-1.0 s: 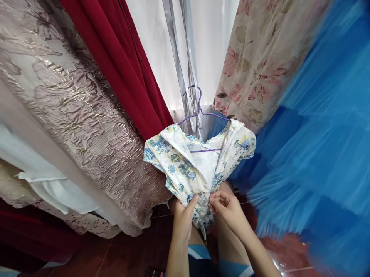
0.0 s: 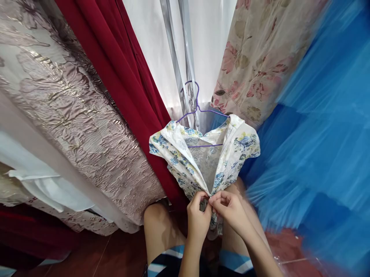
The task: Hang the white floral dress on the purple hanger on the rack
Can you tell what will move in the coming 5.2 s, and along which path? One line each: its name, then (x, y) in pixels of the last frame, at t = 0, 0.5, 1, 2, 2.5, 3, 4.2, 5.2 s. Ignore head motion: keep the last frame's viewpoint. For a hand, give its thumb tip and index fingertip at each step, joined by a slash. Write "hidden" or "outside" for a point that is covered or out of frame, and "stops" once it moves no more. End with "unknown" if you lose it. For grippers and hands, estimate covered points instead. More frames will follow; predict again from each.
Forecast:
white floral dress: (201, 169) (199, 170) (195, 166) (205, 163) (202, 163) (199, 159) (220, 210) (196, 168)
left hand: (207, 202)/(209, 200) (208, 202)/(208, 206) (206, 205)/(205, 209) (200, 114)/(202, 124) (198, 119)/(198, 122) (154, 141)/(153, 145) (202, 189)/(215, 200) (150, 147)/(159, 142)
right hand: (210, 200)/(211, 204) (210, 193)/(216, 205) (202, 138)/(204, 147) (207, 141)/(210, 151) (208, 139)/(212, 147) (213, 162)/(218, 167) (221, 194)/(214, 183) (227, 146)/(218, 142)

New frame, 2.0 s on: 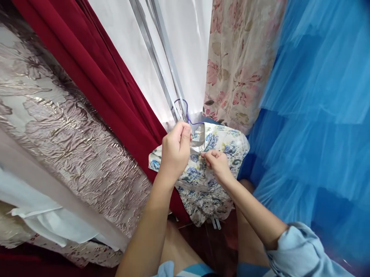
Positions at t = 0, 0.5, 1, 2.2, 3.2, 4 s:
white floral dress: (202, 175) (200, 175) (199, 170) (225, 221) (197, 179) (200, 188)
left hand: (191, 132)/(194, 139) (190, 135)/(190, 137) (154, 158)/(153, 163) (205, 201)/(220, 210) (151, 165)/(158, 159) (173, 144)/(177, 140)
right hand: (202, 153)/(207, 161) (203, 151)/(209, 157) (212, 171)/(218, 176) (223, 204)/(214, 193) (224, 154)/(215, 151) (233, 149)/(227, 137)

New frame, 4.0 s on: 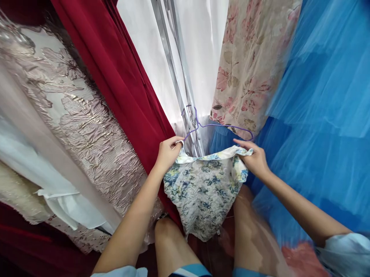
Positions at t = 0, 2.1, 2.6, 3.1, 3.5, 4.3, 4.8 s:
white floral dress: (203, 186) hidden (191, 188) (193, 186) (196, 178) (194, 174) (199, 176)
purple wire hanger: (202, 132) hidden hidden (190, 135) stops
right hand: (238, 152)/(233, 141) (217, 252)/(203, 229) (213, 203)/(216, 209) (215, 211)/(219, 212) (210, 215)/(218, 220) (195, 150)/(206, 153) (200, 158)/(208, 160)

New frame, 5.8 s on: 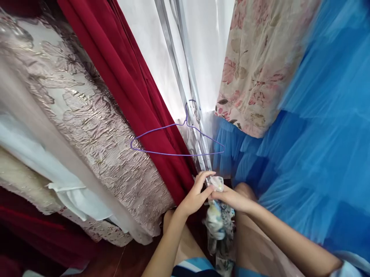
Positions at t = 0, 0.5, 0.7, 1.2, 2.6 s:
white floral dress: (219, 215) (205, 197) (194, 198) (189, 186) (190, 186)
left hand: (215, 187)/(218, 179) (169, 194)/(171, 198) (147, 182)/(152, 183) (135, 164)/(141, 159) (135, 151)/(136, 150)
right hand: (208, 196)/(206, 195) (221, 151)/(219, 148) (216, 156)/(217, 157) (221, 162)/(225, 163) (216, 166)/(219, 167)

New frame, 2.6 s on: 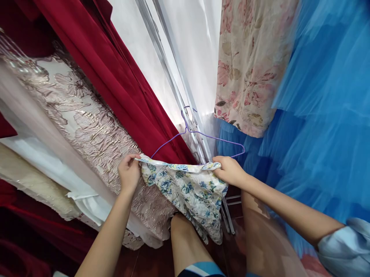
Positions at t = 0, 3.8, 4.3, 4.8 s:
white floral dress: (191, 191) (190, 192) (192, 192) (206, 188)
right hand: (215, 169)/(218, 171) (221, 232)/(217, 222) (219, 232)/(215, 232) (220, 224)/(218, 228)

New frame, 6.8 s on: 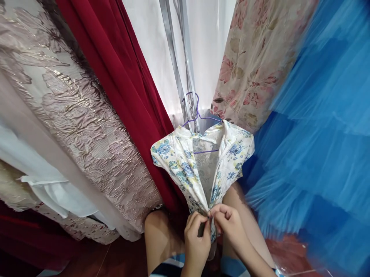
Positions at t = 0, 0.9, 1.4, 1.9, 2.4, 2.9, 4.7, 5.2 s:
white floral dress: (203, 174) (201, 169) (207, 167) (201, 157) (201, 171) hidden (216, 203) (195, 185)
left hand: (207, 221)/(209, 228) (204, 217)/(211, 216) (204, 139)/(204, 139) (136, 132)/(140, 132) (171, 143)/(163, 139) unknown
right hand: (211, 210)/(212, 219) (202, 143)/(199, 148) (209, 144)/(210, 151) (218, 166)/(220, 171) (210, 188)/(211, 191) (205, 198)/(204, 202) unknown

